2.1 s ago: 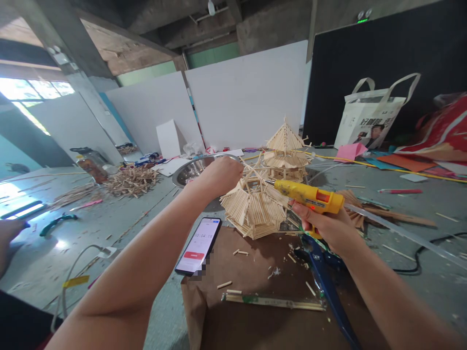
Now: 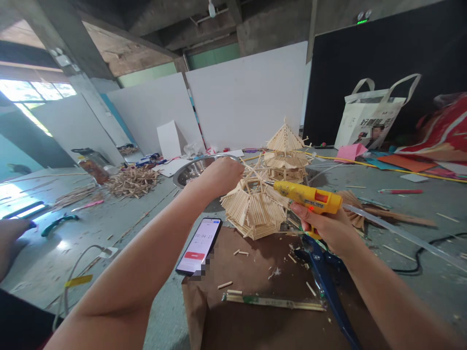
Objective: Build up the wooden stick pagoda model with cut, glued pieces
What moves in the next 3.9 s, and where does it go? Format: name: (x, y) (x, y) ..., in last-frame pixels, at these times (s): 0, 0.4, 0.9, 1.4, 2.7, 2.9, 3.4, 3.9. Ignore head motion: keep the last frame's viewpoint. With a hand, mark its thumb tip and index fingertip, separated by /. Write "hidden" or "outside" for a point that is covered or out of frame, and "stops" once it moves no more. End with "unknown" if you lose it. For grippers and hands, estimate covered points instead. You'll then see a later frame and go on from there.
left hand: (239, 175)/(235, 181) (239, 175)/(235, 181) (241, 175)/(239, 179) (237, 179)/(241, 177) stops

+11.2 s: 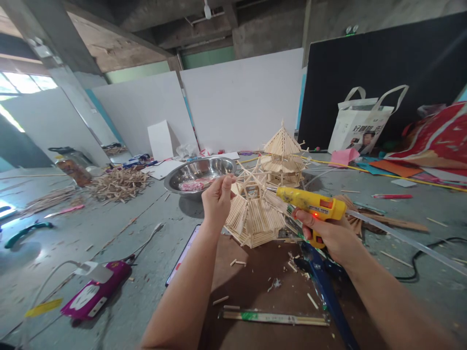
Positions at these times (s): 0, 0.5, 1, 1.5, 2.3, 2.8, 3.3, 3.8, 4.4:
yellow hot glue gun: (314, 205) (321, 206) (324, 210) (328, 207) (328, 202) (320, 207) stops
short cut wooden stick: (232, 307) (232, 307) (233, 315) hidden hidden (261, 199) stops
left hand: (229, 179)/(234, 178) (230, 210)/(231, 212) (222, 304)/(224, 304) (231, 286)/(234, 288) (262, 198)/(261, 203) stops
right hand: (296, 214)/(297, 218) (304, 217)/(304, 221) (305, 223)/(307, 229) (309, 218)/(308, 218) (318, 208)/(311, 217) (308, 217)/(310, 225) stops

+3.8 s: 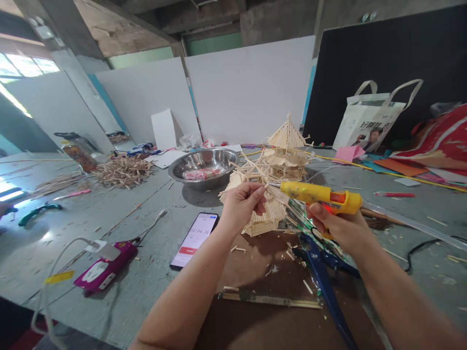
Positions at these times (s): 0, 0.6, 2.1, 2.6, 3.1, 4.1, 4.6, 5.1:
yellow hot glue gun: (321, 197) (322, 197) (288, 214) (303, 201) (302, 201) (314, 199) (315, 197) (323, 191)
open-topped wooden stick pagoda roof tier: (260, 204) (260, 204) (244, 207) (247, 205) (247, 205) (262, 198) (262, 196) (266, 194)
short cut wooden stick: (265, 187) (265, 186) hidden hidden hidden hidden (241, 164) (248, 158)
left hand: (267, 188)/(267, 193) (266, 189)/(266, 193) (227, 238)/(230, 240) (211, 213)/(212, 213) (217, 219)/(219, 223) (232, 188)/(230, 193) (236, 166)/(238, 166) (239, 164)/(245, 166)
right hand: (308, 205)/(311, 211) (307, 203)/(312, 213) (287, 217)/(277, 219) (298, 205)/(293, 205) (301, 206)/(294, 205) (312, 201)/(301, 203) (312, 198)/(301, 200) (319, 193)/(308, 195)

